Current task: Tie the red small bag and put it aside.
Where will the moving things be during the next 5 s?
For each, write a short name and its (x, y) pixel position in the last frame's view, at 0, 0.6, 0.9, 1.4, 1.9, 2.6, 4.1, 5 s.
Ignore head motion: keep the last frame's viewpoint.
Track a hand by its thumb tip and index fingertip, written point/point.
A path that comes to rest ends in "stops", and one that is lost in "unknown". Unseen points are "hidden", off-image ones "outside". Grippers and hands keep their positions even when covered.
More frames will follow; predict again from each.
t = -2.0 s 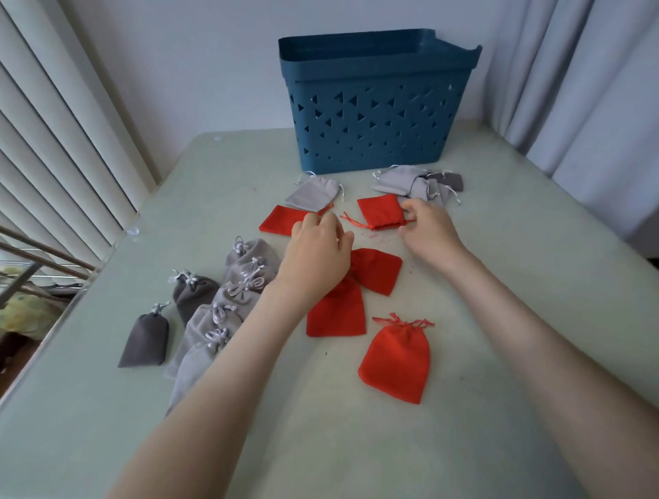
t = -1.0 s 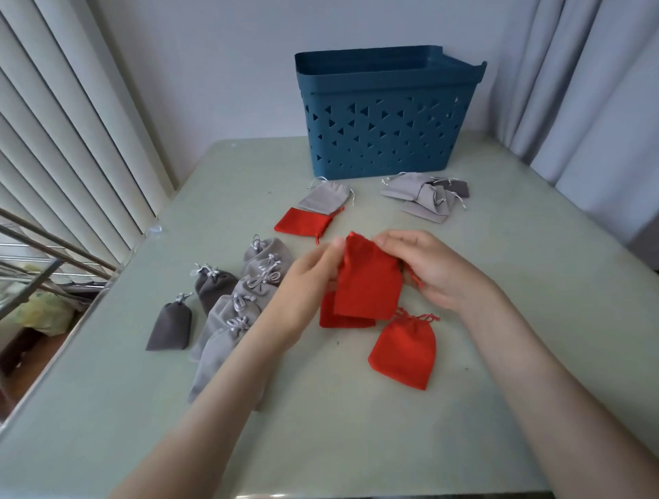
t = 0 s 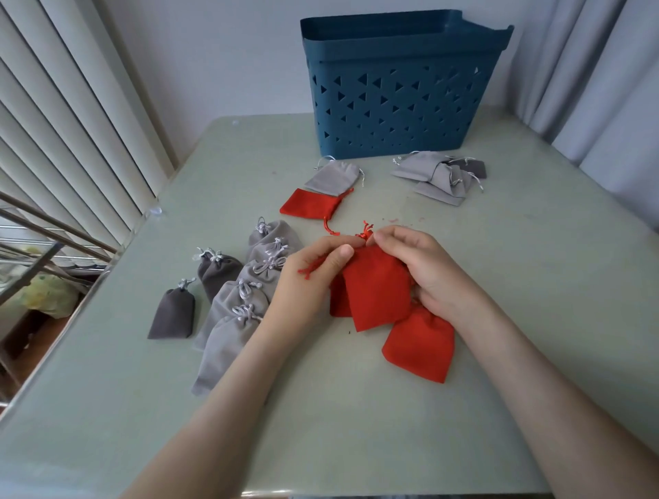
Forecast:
red drawstring pouch: (377, 288) (383, 289) (368, 284) (355, 290) (361, 298) (371, 326) (361, 303) (364, 312)
left hand: (354, 249)/(364, 242) (364, 256)/(370, 243) (338, 236)/(347, 245) (313, 249)/(316, 250) (350, 283)/(361, 258) (350, 280)/(348, 284) (324, 236)/(345, 245) (305, 231)/(329, 227)
right hand: (371, 233)/(366, 245) (370, 238)/(368, 245) (375, 233)/(365, 248) (394, 238)/(394, 243) (363, 259)/(345, 253) (345, 258)/(335, 239) (361, 243)/(352, 239) (346, 281)/(343, 244)

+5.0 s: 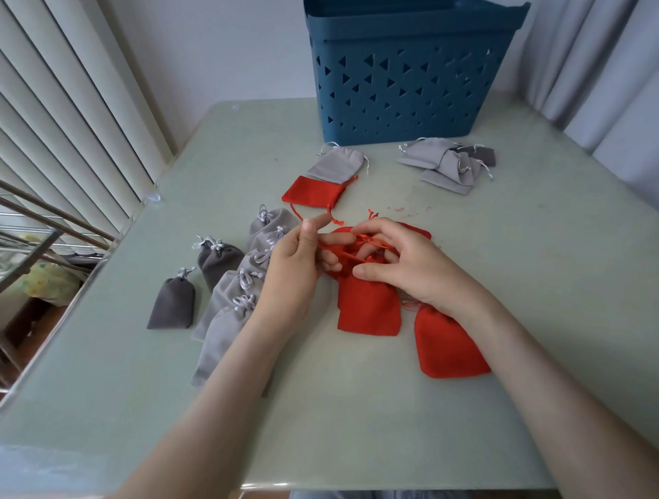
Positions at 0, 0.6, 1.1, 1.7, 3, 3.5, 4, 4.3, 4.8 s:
red drawstring pouch: (369, 302) (363, 302) (388, 287) (364, 307) (359, 312) (378, 349) (371, 324) (372, 311) (385, 293)
left hand: (308, 219)/(333, 215) (308, 207)/(311, 202) (345, 270)/(357, 259) (344, 223)/(363, 234) (342, 230)/(360, 246) (389, 274)/(383, 302) (348, 238)/(370, 268) (345, 229)/(349, 256) (341, 243)/(342, 236)
right hand: (351, 271)/(348, 232) (359, 263)/(353, 251) (374, 225)/(372, 235) (354, 240)/(346, 248) (382, 221)/(368, 239) (346, 252)/(342, 250) (369, 237)/(366, 243) (346, 265)/(341, 231) (358, 253)/(350, 223)

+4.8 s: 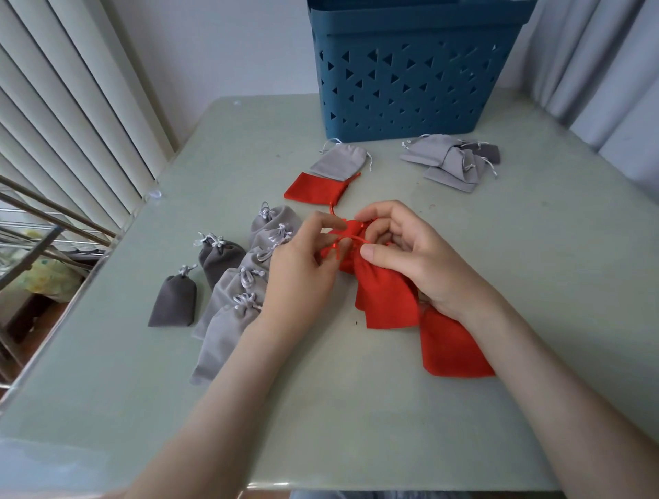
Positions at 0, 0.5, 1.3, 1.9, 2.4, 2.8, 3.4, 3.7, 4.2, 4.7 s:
red drawstring pouch: (388, 292) (389, 316) (361, 266) (368, 265) (364, 271) (374, 295) (379, 301) (386, 303) (378, 285) (352, 298)
left hand: (344, 241)/(345, 234) (354, 246)/(347, 243) (326, 231)/(330, 243) (344, 221)/(323, 258) (336, 214)/(335, 218) (359, 235)/(362, 240) (356, 242)/(360, 249) (367, 247)/(379, 251) (355, 234)/(346, 247) (357, 237)/(369, 239)
right hand: (361, 251)/(354, 220) (357, 243)/(358, 253) (416, 205)/(409, 194) (397, 205)/(384, 212) (358, 244)/(363, 249) (367, 245)/(370, 256) (353, 243)/(355, 238) (363, 237)/(367, 237) (380, 226)/(364, 228) (364, 248)/(346, 250)

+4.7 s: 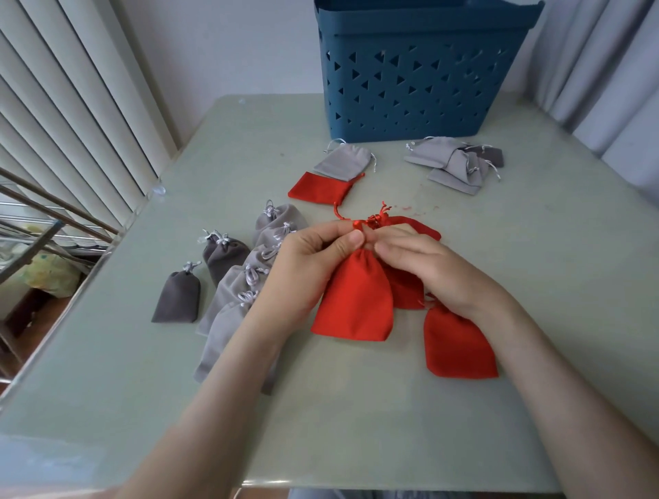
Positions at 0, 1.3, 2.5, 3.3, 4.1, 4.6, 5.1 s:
red drawstring pouch: (356, 297) (369, 301) (372, 301) (360, 299) (371, 304) (376, 305) (366, 293)
left hand: (363, 237)/(375, 239) (358, 239)/(371, 235) (365, 239)/(367, 241) (358, 231)/(370, 234) (371, 247)/(370, 252) (359, 260)/(357, 260) (349, 248)/(345, 246)
right hand: (370, 248)/(351, 250) (367, 244)/(394, 218) (368, 241)/(368, 242) (358, 244)/(365, 251) (368, 256)/(370, 258) (365, 258)/(363, 260) (370, 238)/(356, 241)

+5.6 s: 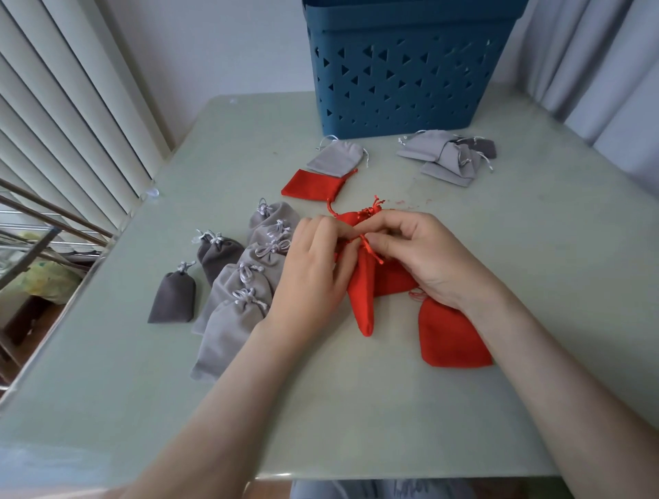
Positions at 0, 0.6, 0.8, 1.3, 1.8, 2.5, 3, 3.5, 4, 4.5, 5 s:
red drawstring pouch: (361, 288) (359, 265) (366, 270) (416, 271) stops
red drawstring pouch: (312, 186) (312, 186) (312, 186) (312, 186) (312, 163) (371, 254) (351, 267) (357, 264) (376, 285) (375, 289) (368, 284)
left hand: (352, 238)/(349, 236) (337, 225)/(335, 237) (343, 230)/(337, 246) (320, 167)/(317, 170) (310, 188)/(310, 160) (325, 214)/(336, 229) (305, 219)/(296, 237) (331, 220)/(340, 211) (357, 242)/(368, 258) (366, 238)/(380, 263) (346, 229)/(360, 236)
right hand: (360, 239)/(350, 234) (375, 218)/(376, 228) (377, 223)/(376, 228) (374, 187)/(362, 179) (323, 174)/(320, 174) (374, 209)/(377, 219) (371, 234)/(372, 250) (385, 227)/(383, 224) (362, 242)/(368, 240) (359, 214)/(358, 231) (354, 251)/(341, 222)

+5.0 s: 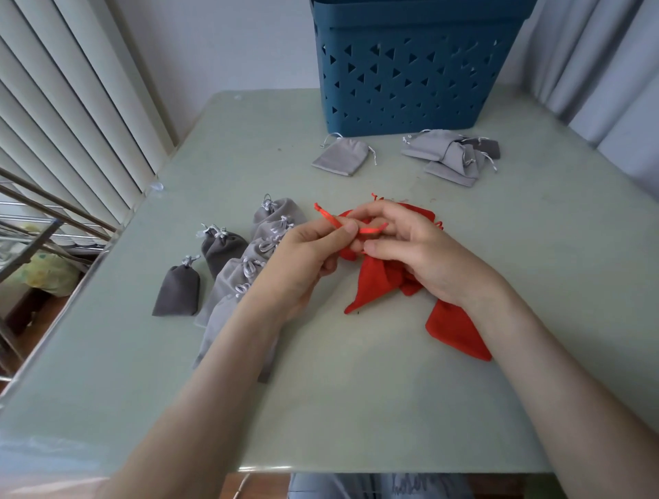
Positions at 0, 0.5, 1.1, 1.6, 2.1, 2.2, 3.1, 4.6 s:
red drawstring pouch: (377, 280) (371, 291) (371, 287) (382, 282) (377, 232) (375, 234) (358, 266) (368, 285)
left hand: (351, 226)/(366, 234) (344, 237)/(340, 232) (353, 225)/(354, 222) (353, 228)/(354, 229) (347, 220)/(340, 234) (339, 218)/(334, 233) (354, 225)/(354, 211) (367, 240)/(360, 245)
right hand: (359, 248)/(346, 219) (360, 227)/(345, 224) (359, 230)/(354, 227) (370, 225)/(366, 243) (433, 176)/(421, 186) (426, 178)/(416, 170) (364, 234)/(363, 240) (361, 220)/(342, 217)

